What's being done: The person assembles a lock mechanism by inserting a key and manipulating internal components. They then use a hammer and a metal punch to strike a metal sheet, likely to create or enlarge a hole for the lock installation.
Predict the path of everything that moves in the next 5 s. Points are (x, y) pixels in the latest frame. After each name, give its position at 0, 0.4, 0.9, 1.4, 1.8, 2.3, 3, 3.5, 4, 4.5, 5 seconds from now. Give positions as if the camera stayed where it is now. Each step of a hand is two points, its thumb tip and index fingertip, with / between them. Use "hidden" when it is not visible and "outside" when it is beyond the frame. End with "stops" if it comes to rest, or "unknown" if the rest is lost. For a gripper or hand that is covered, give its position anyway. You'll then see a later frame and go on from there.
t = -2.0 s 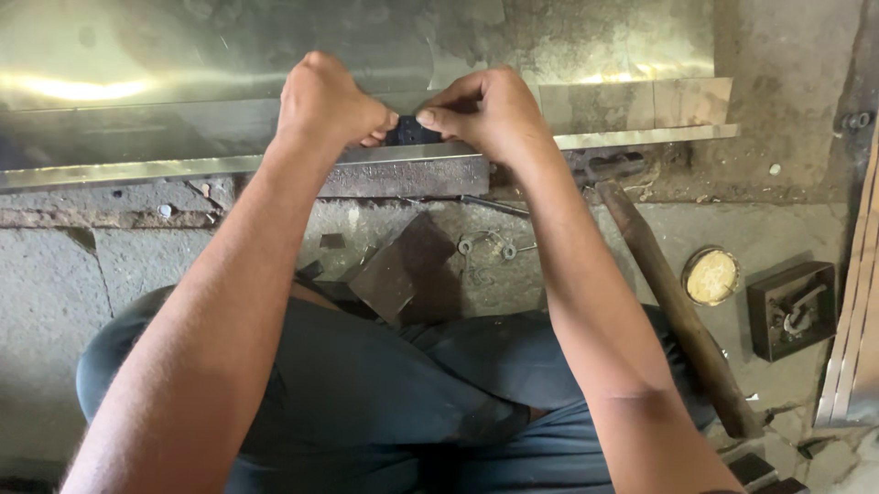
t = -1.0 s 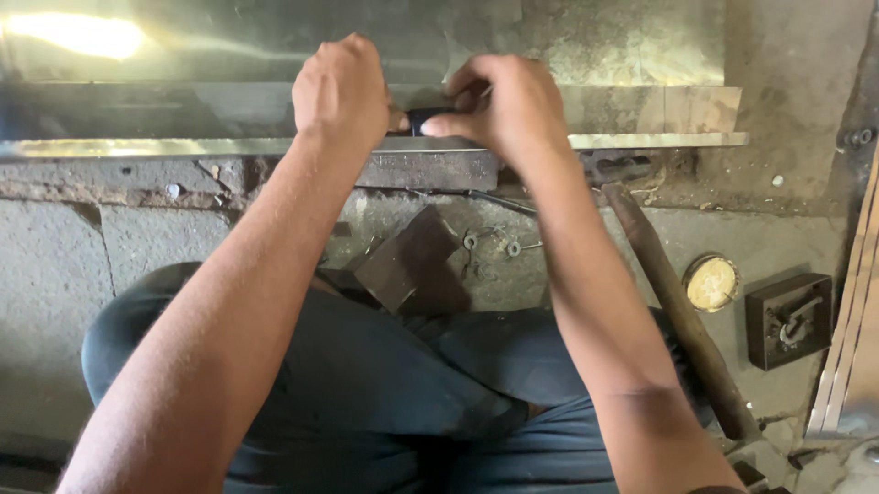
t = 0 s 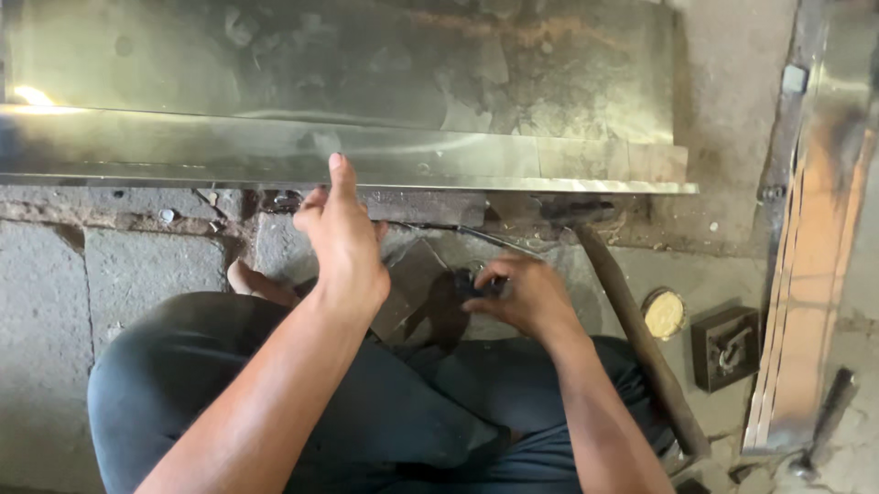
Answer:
small black lock body: (474, 287) (459, 337) stops
metal sheet with folded edge: (343, 85) (331, 87) (381, 82) (387, 106) (330, 87) stops
ball-peen hammer with wooden handle: (632, 322) (632, 322) (632, 322) (632, 322) (632, 322) (614, 349) (588, 332) (580, 326) (579, 317) (553, 272) (568, 280)
steel punch: hidden hidden hidden hidden hidden hidden hidden hidden (365, 236) (371, 111) (409, 130)
rusty rectangular metal plate: (409, 285) (409, 285) (409, 285) (409, 285) (409, 285) (407, 301) (383, 299) (376, 296) (388, 302) stops
left hand: (336, 164)/(323, 192) (327, 190)/(294, 187) (321, 170)/(292, 170) (324, 167)/(290, 168) (416, 256)/(375, 224) (408, 331)/(384, 268) (333, 346)/(327, 321) (312, 342)/(319, 319) (345, 207)/(335, 198) (402, 116)/(392, 102) (427, 153)/(423, 138)
right hand: (465, 300)/(481, 279) (535, 193)/(533, 193) (544, 173)/(539, 164) (545, 163)/(527, 155) (557, 227)/(553, 206) (551, 276)/(574, 253) (544, 283)/(575, 254) (546, 304)/(571, 276) (556, 320)/(568, 289) (583, 307)/(529, 316) (594, 309)/(540, 323)

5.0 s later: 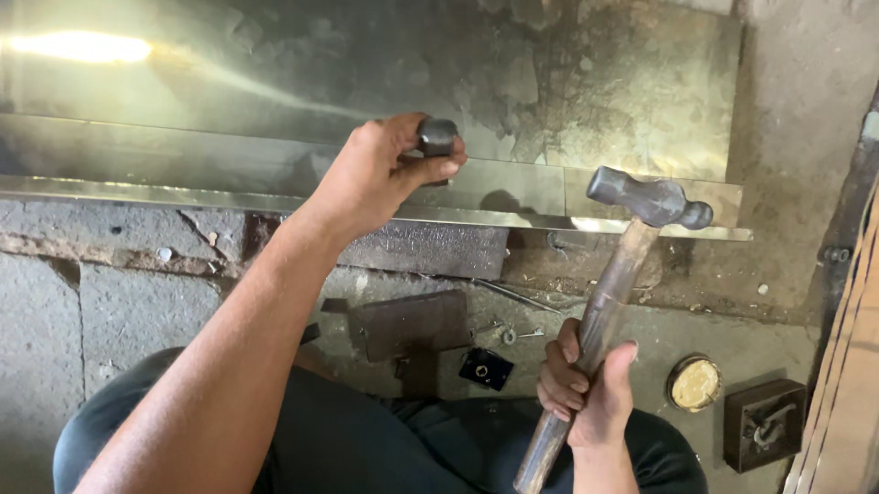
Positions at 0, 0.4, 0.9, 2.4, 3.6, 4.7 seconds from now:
ball-peen hammer with wooden handle: (604, 309) (594, 308) (576, 308) (539, 345) (506, 326) (633, 389)
steel punch: (437, 144) (440, 150) (440, 156) hidden (365, 122) (369, 101)
right hand: (638, 349)/(574, 358) (629, 356)/(567, 359) (614, 355)/(552, 361) (541, 454)/(527, 431) (495, 399)/(487, 389) (630, 419)/(609, 414)

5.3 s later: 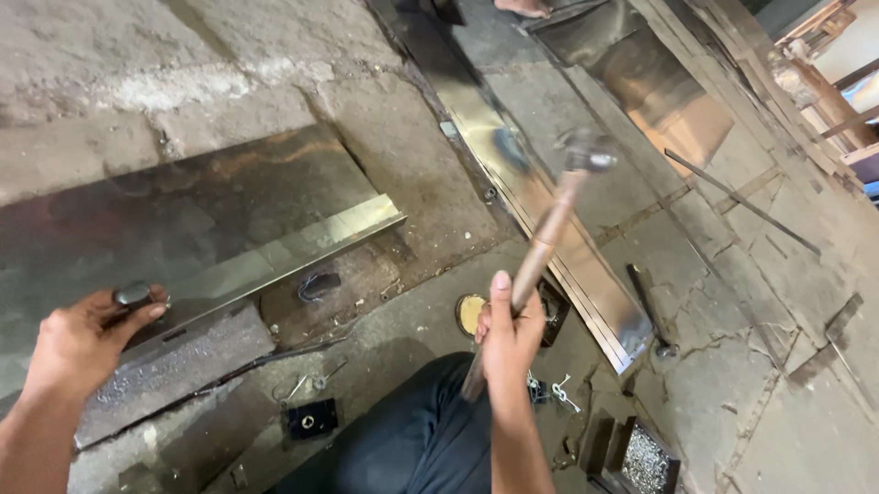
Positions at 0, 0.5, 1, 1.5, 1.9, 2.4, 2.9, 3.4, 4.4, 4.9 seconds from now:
ball-peen hammer with wooden handle: (536, 258) (395, 334) (331, 354) (307, 365) (370, 302) (358, 322) (325, 322) (317, 343) (269, 342) (256, 276)
steel punch: (136, 296) (135, 301) (139, 302) (130, 282) (136, 280) (152, 288) (147, 300) (143, 283) (130, 270) (128, 269)
left hand: (157, 315)/(146, 301) (162, 316)/(152, 303) (164, 307)/(143, 306) (150, 298)/(139, 284) (155, 298)/(146, 283) (168, 301)/(154, 286) (165, 312)/(145, 299) (160, 301)/(141, 288) (152, 290)/(139, 275) (149, 288)/(139, 270)
right hand: (502, 286)/(483, 304) (396, 333)/(379, 370) (325, 391)/(327, 419) (292, 394)/(295, 421) (348, 336)/(328, 360) (347, 341)/(320, 369) (326, 360)/(305, 381) (301, 389)/(278, 379) (259, 367)/(256, 334) (249, 323)/(239, 267)

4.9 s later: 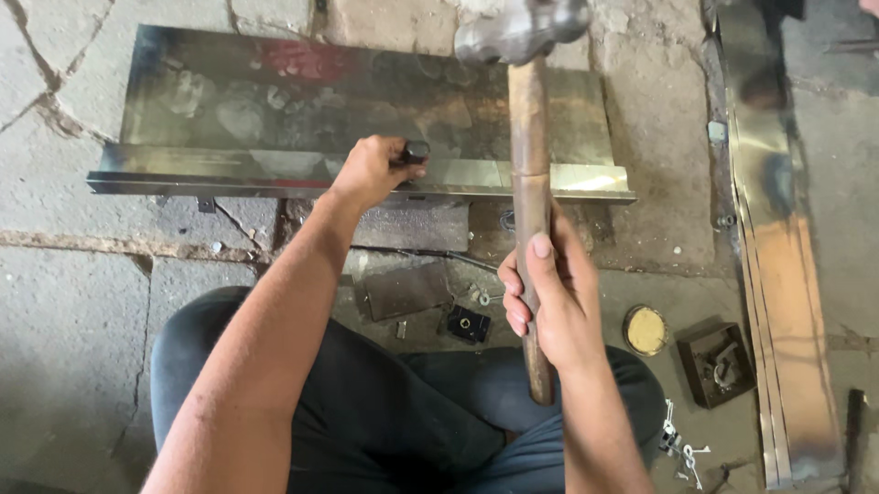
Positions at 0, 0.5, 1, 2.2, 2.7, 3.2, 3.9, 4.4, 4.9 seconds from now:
ball-peen hammer with wooden handle: (532, 199) (483, 249) (582, 319) (667, 407) stops
steel punch: (413, 154) (408, 150) (390, 98) hidden hidden hidden (457, 314) (517, 349) (400, 293)
left hand: (420, 175)/(419, 158) (415, 171)/(410, 154) (416, 120)/(412, 102) unknown
right hand: (547, 235)/(538, 184) (490, 252)/(493, 231) (575, 328)/(591, 300) unknown

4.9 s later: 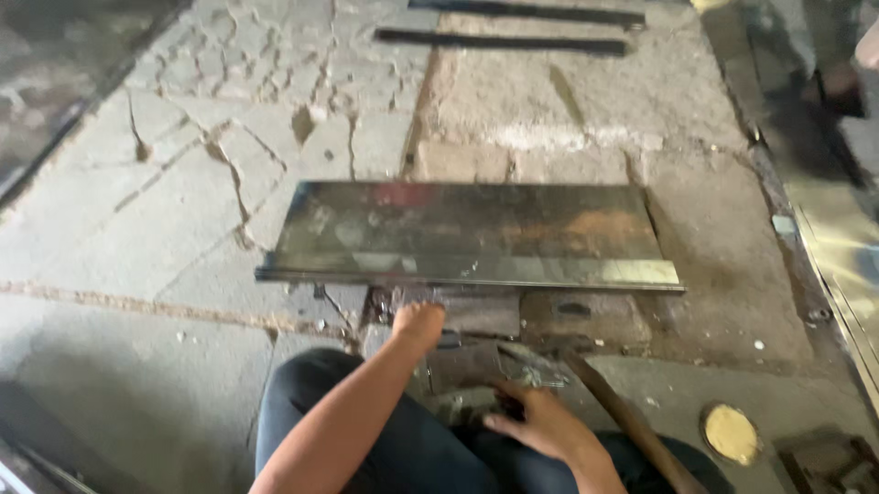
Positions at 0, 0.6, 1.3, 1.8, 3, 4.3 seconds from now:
steel punch: (446, 339) (447, 332) (458, 314) (458, 317) (475, 223) (478, 232)
left hand: (433, 333)/(434, 317) (439, 334)/(438, 312) (438, 315)/(437, 314) (444, 320)/(441, 307) (485, 232)/(483, 219) (487, 241)/(484, 235)
right hand: (492, 419)/(494, 384) (491, 404)/(493, 373) (487, 379)/(493, 347) (489, 377)/(494, 350) (468, 348)/(468, 339) (468, 352)/(468, 340)

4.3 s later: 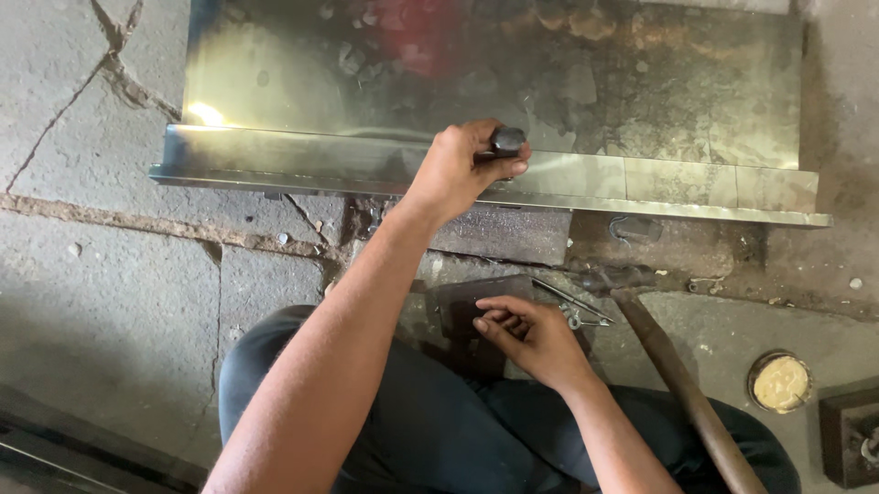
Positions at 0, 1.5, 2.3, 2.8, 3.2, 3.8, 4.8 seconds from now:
ball-peen hammer with wooden handle: (680, 381) (631, 359) (711, 454) (700, 465) (691, 440) (660, 407) (666, 313)
steel punch: (507, 144) (526, 217) (495, 200) (336, 216) (393, 211) (410, 164) (476, 114)
left hand: (523, 168)/(518, 153) (544, 241)/(537, 220) (532, 211)/(521, 189) (355, 211)/(351, 199) (427, 218)/(408, 195) (448, 167)/(424, 156) (490, 115)/(478, 83)
right hand: (481, 327)/(479, 306) (621, 360)/(595, 348) (615, 367)/(597, 367) (618, 363)/(602, 371) (623, 340)/(613, 358) (631, 377)/(623, 385) (668, 327)/(633, 334)

